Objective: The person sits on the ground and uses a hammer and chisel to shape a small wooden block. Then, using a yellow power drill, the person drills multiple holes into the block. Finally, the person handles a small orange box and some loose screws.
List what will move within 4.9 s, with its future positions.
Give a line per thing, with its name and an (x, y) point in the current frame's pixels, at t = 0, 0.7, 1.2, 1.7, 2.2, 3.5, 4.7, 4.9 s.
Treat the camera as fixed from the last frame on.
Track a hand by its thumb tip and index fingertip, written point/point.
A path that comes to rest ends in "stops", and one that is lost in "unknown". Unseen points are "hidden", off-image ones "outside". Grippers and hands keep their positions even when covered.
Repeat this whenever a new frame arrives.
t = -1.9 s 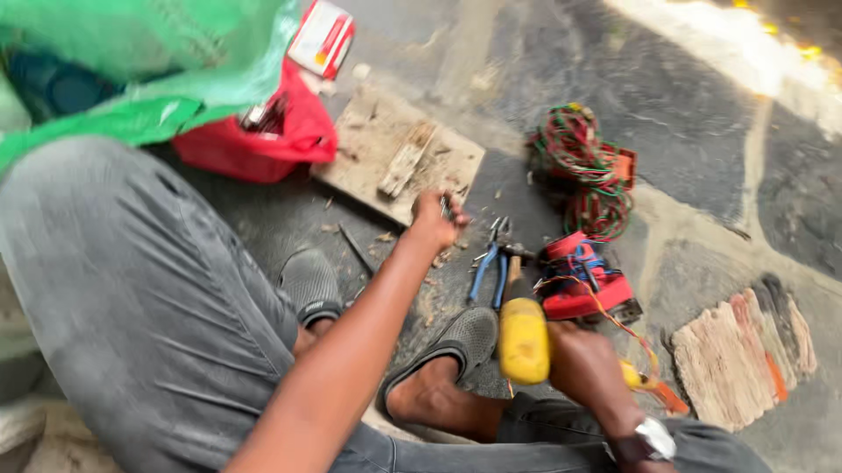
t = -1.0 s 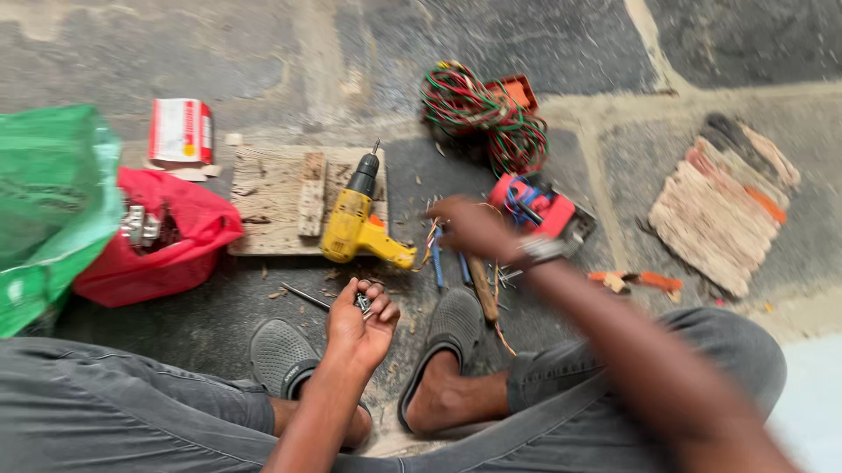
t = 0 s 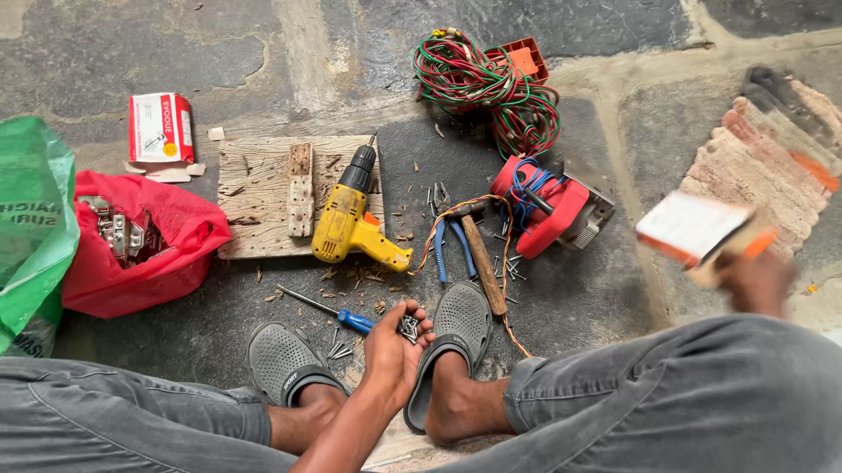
orange and white cardboard box: (700, 234) (468, 365) (415, 385) (400, 380) (330, 337) (300, 349) (299, 354) (300, 356)
red power saw with blue cord: (549, 208) (549, 208) (549, 208) (549, 208) (549, 208) (563, 209) (585, 180) (585, 180)
handful of metal screws: (409, 327) (444, 360) (401, 380) hidden hidden hidden hidden hidden
left hand: (401, 302)/(414, 304) (444, 320)/(476, 322) (415, 319)/(441, 336) (369, 446)/(344, 302) (392, 397)/(334, 286) (354, 382)/(334, 330) (367, 399)/(336, 343) (366, 395)/(331, 337)
right hand: (723, 259)/(734, 251) (481, 365)/(496, 337) (420, 396)/(424, 367) (409, 402)/(399, 364) unknown

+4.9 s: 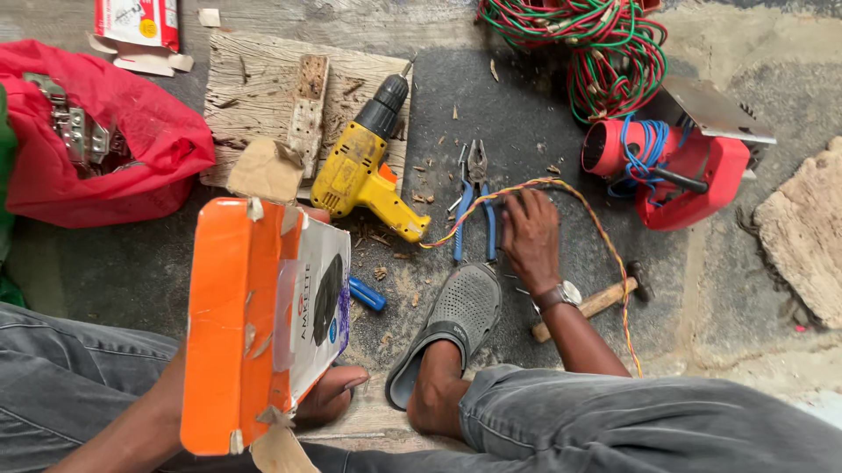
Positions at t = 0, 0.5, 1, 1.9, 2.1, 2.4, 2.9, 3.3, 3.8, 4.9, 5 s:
orange and white cardboard box: (263, 319) (272, 339) (255, 332) (252, 290) (282, 325) (336, 320) (413, 346) (425, 350) (380, 345) (363, 292) (357, 289)
bunch of loose metal screws: (532, 253) (529, 247) (516, 246) (524, 260) (525, 254) (522, 253) (659, 276) (765, 282) (402, 321) hidden hidden
left hand: (326, 389)/(296, 313) (337, 392)/(296, 298) (336, 382)/(281, 271) (346, 363)/(272, 222) (353, 373)/(288, 229) (350, 370)/(316, 240) (408, 389)/(379, 265) (400, 384)/(380, 272) (386, 400)/(360, 270) (366, 319)/(337, 238) (373, 323)/(329, 236)
right hand: (506, 216)/(510, 197) (501, 266)/(496, 244) (481, 261)/(482, 252) (516, 281)/(527, 233) (504, 278)/(505, 233) (518, 265)/(515, 248) (662, 263)/(654, 253) (767, 289)/(725, 251) (388, 350)/(376, 310) (554, 43)/(560, 42) (549, 47)/(554, 53)

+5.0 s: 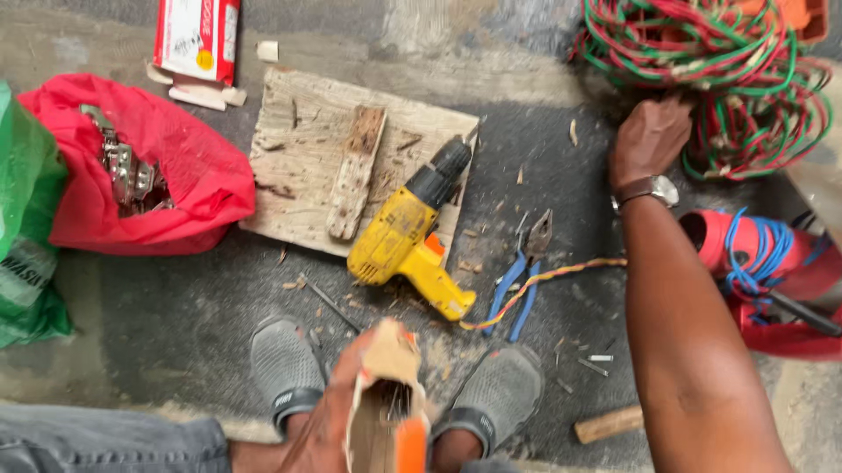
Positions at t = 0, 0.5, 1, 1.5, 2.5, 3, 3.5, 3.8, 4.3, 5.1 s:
orange and white cardboard box: (388, 414) (478, 325) (496, 251) (510, 247) (522, 236) (512, 247) (512, 246) (510, 241) (504, 246) (504, 246)
left hand: (399, 455)/(365, 348) (487, 361)/(464, 246) (503, 285)/(500, 192) (474, 254)/(503, 219) (516, 263)/(513, 210) (503, 270)/(506, 209) (503, 269)/(510, 212) (504, 260)/(514, 236) (539, 351)/(541, 347) (554, 336)/(547, 334)
right hand: (643, 110)/(647, 115) (670, 246)/(660, 238) (516, 229)/(529, 234) (520, 230)/(523, 230) (531, 244)/(530, 242) (601, 217)/(591, 198) (645, 249)/(638, 243) (590, 359)/(599, 340) (570, 365)/(572, 364) (556, 370)/(561, 369)

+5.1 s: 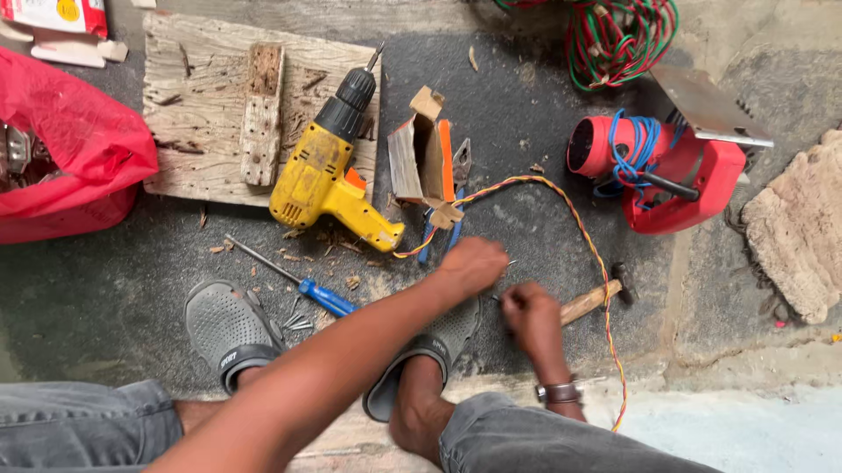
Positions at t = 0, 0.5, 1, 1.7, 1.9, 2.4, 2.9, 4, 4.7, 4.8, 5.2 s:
blue-handled pliers: (454, 200) (454, 200) (454, 200) (516, 180) (530, 181) stops
small bunch of silver screws: (297, 319) (297, 319) (297, 319) (297, 319) (297, 319) (297, 319) (297, 319) (297, 319) (284, 298) stops
left hand: (502, 265)/(496, 266) (453, 275)/(465, 273) (389, 270)/(403, 281) (388, 263)/(387, 261) (399, 257)/(399, 248) (409, 186)/(411, 192) (385, 179)/(387, 190) (255, 190)/(256, 200) (306, 271)/(310, 278) (308, 275)/(311, 284) (304, 271)/(308, 272)
right hand: (508, 297)/(512, 295) (493, 293)/(490, 285) (477, 280)/(479, 271) (485, 233)/(508, 222) (451, 232)/(447, 219) (453, 232)/(457, 227) (434, 270)/(441, 264) (273, 161)/(289, 152) (367, 224)/(369, 221) (368, 225)/(371, 224) (349, 225)/(356, 229)

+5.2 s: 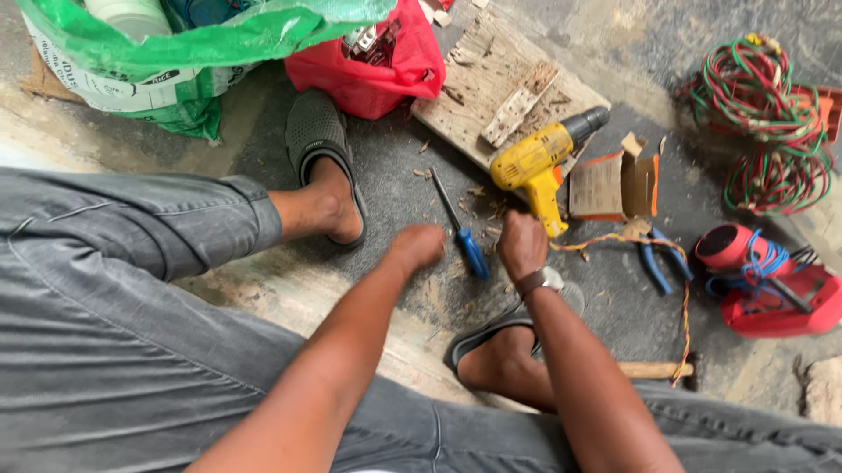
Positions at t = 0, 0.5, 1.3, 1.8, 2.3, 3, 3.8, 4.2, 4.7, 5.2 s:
orange and white cardboard box: (613, 185) (613, 185) (613, 185) (613, 185) (613, 185) (613, 185) (589, 197) (593, 196) (573, 241) (668, 144)
small bunch of silver screws: (428, 250) (396, 225) hidden hidden (431, 247) (430, 234) (509, 219) (537, 195) hidden hidden
left hand: (434, 246)/(433, 249) (400, 202)/(408, 211) (418, 226)/(412, 234) (438, 259)/(433, 250) (437, 221)/(442, 230) (436, 214)/(438, 224) (515, 199)/(527, 204) (546, 169)/(554, 179) (592, 176)/(587, 209) (716, 15)/(659, 55)
right hand: (510, 224)/(510, 230) (450, 235)/(445, 233) (452, 223)/(449, 223) (468, 244)/(467, 251) (439, 235)/(445, 240) (461, 282)/(464, 283) (606, 195)/(627, 197) (601, 189)/(603, 197) (575, 226)/(575, 230) (712, 142)/(708, 159)

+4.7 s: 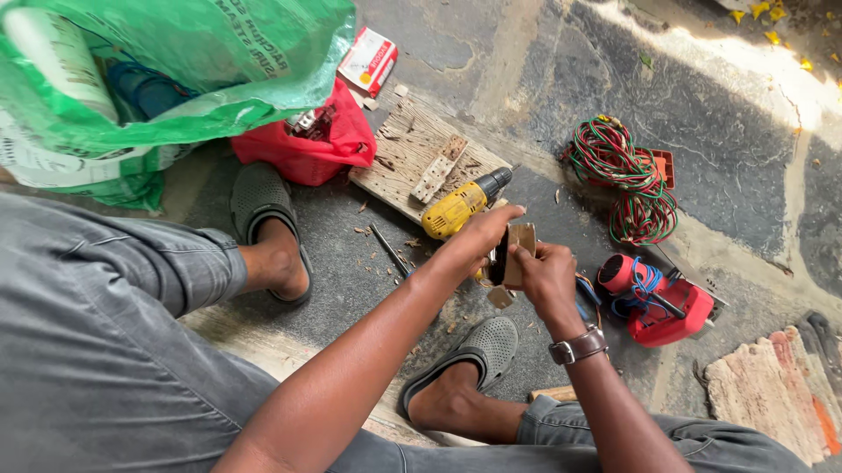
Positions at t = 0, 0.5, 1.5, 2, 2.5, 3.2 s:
yellow power drill: (458, 210) (458, 210) (458, 210) (470, 202) (514, 226) (504, 277)
orange and white cardboard box: (513, 256) (569, 174) (579, 183) stops
left hand: (520, 205)/(520, 232) (581, 90)/(553, 114) (426, 311)/(434, 293) (415, 320)/(427, 299) (507, 213)/(467, 212) (525, 286)/(508, 260)
right hand: (513, 245)/(514, 249) (598, 173)/(598, 186) (609, 196)/(597, 203) (464, 240)/(499, 211) (512, 275)/(532, 244) (485, 301)/(561, 244)

